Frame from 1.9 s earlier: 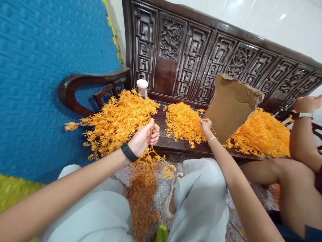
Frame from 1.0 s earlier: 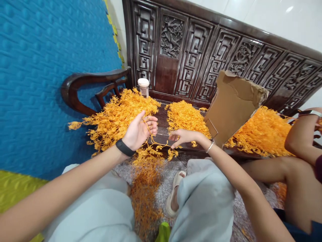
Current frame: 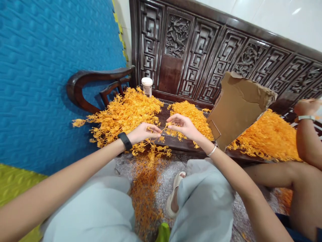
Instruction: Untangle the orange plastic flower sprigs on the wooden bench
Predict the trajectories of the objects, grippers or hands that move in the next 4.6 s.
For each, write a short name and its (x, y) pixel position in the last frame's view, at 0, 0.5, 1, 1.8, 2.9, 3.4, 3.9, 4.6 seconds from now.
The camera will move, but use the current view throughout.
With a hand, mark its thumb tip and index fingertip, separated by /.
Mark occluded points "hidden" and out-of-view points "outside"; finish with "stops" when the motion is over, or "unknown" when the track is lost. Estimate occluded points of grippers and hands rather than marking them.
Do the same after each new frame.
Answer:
orange plastic flower sprig: (156, 141) (159, 139) (165, 137) (157, 139) (165, 138) (169, 134) (168, 138) (164, 138)
left hand: (162, 136)/(162, 133) (164, 132)/(162, 135) (168, 123)/(167, 127) (157, 124)/(156, 126) (168, 127)/(167, 130) (171, 125)/(169, 128) (168, 130)/(167, 133) (165, 132)/(163, 135)
right hand: (169, 128)/(168, 123) (175, 126)/(172, 125) (176, 114)/(173, 113) (194, 116)/(193, 114) (180, 115)/(179, 117) (186, 109)/(185, 110) (200, 118)/(197, 116) (172, 122)/(169, 117)

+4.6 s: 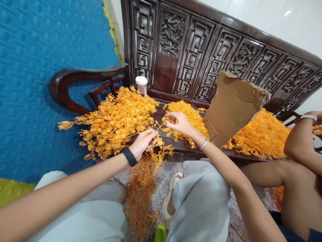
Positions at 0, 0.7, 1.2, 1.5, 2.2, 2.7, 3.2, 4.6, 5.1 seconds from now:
left hand: (159, 134)/(158, 137) (153, 133)/(152, 137) (163, 127)/(160, 130) (160, 128)/(157, 133) (156, 125)/(156, 129) (149, 121)/(149, 125) (158, 128)/(158, 132) (152, 123)/(152, 126) (152, 125)/(152, 129)
right hand: (166, 123)/(164, 118) (168, 125)/(167, 125) (172, 114)/(173, 116) (197, 111)/(196, 111) (181, 111)/(179, 112) (162, 121)/(161, 120) (168, 120)/(169, 122) (174, 106)/(170, 117) (159, 123)/(160, 128)

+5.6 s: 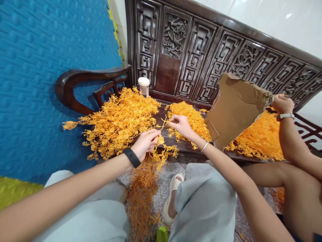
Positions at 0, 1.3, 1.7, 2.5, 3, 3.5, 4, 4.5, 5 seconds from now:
orange plastic flower sprig: (162, 141) (168, 138) (165, 147) (158, 135) (164, 138) (166, 133) (167, 135) (164, 133) (183, 163)
left hand: (161, 131)/(159, 136) (171, 125)/(170, 129) (172, 132)/(171, 137) (158, 126)/(159, 128) (167, 129)/(167, 132) (168, 122)/(167, 124) (168, 123)/(171, 128) (163, 117)/(172, 121) (184, 158)/(189, 150)
right hand: (169, 123)/(170, 125) (187, 107)/(187, 109) (196, 119)/(195, 119) (161, 135)/(162, 136) (172, 129)/(173, 132) (171, 119)/(173, 121) (198, 117)/(196, 116) (184, 112)/(180, 118) (175, 129)/(168, 137)

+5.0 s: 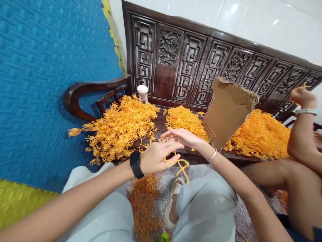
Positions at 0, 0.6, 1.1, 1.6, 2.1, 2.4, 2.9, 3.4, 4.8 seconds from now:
orange plastic flower sprig: hidden (190, 135) (186, 134) (192, 124) (169, 121) (165, 126) (164, 124) (154, 130) (151, 129)
left hand: (178, 156)/(183, 149) (175, 168)/(186, 155) (147, 155)/(156, 143) (145, 149)/(147, 146) (165, 137)/(160, 131) (164, 130)/(165, 132) (164, 115)/(173, 117) (155, 113)/(165, 110) (157, 123)/(163, 136)
right hand: (170, 131)/(164, 138) (184, 123)/(185, 120) (185, 125)/(184, 120) (185, 126)/(182, 121) (167, 126)/(160, 122) (166, 124)/(160, 119) (161, 127)/(157, 126) (157, 134)/(154, 134) (165, 124)/(162, 135)

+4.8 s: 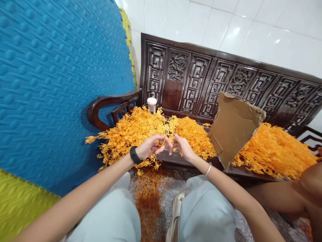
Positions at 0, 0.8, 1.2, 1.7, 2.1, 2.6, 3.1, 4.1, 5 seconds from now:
orange plastic flower sprig: (161, 140) (161, 144) (162, 145) (161, 147) (151, 146) (150, 144) (152, 143) (163, 150) (157, 144)
left hand: (166, 135)/(172, 147) (167, 139)/(167, 144) (168, 139)/(169, 141) (166, 136)/(167, 138) (152, 138)/(154, 142) (151, 136)/(154, 138) (152, 135)/(155, 138) (167, 141)/(168, 145) (151, 133)/(155, 136)
right hand: (174, 136)/(171, 146) (175, 140)/(177, 142) (172, 134)/(174, 137) (181, 128)/(180, 130) (190, 130)/(190, 128) (181, 124)/(180, 126) (168, 134)/(167, 134) (192, 120)/(192, 121) (183, 121)/(177, 128)

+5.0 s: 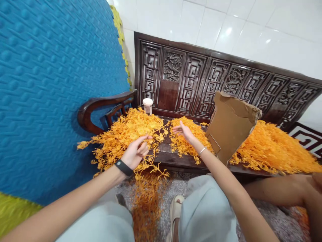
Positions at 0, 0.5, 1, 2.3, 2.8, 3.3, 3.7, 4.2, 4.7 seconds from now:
orange plastic flower sprig: (155, 147) (153, 145) (160, 150) (152, 147) (151, 149) (159, 147) (166, 144) (173, 151) (166, 146)
left hand: (148, 136)/(152, 139) (150, 136)/(153, 139) (165, 143)/(165, 146) (153, 138)/(156, 142) (151, 139)/(152, 144) (163, 142)/(165, 144) (169, 137)/(170, 139) (182, 149)/(181, 156) (171, 142)/(172, 148)
right hand: (181, 122)/(175, 129) (165, 136)/(165, 137) (182, 127)/(182, 128) (169, 131)/(165, 124) (161, 135)/(162, 134) (172, 125)/(171, 128) (174, 121)/(172, 123) (197, 127)/(197, 125) (192, 126)/(190, 126)

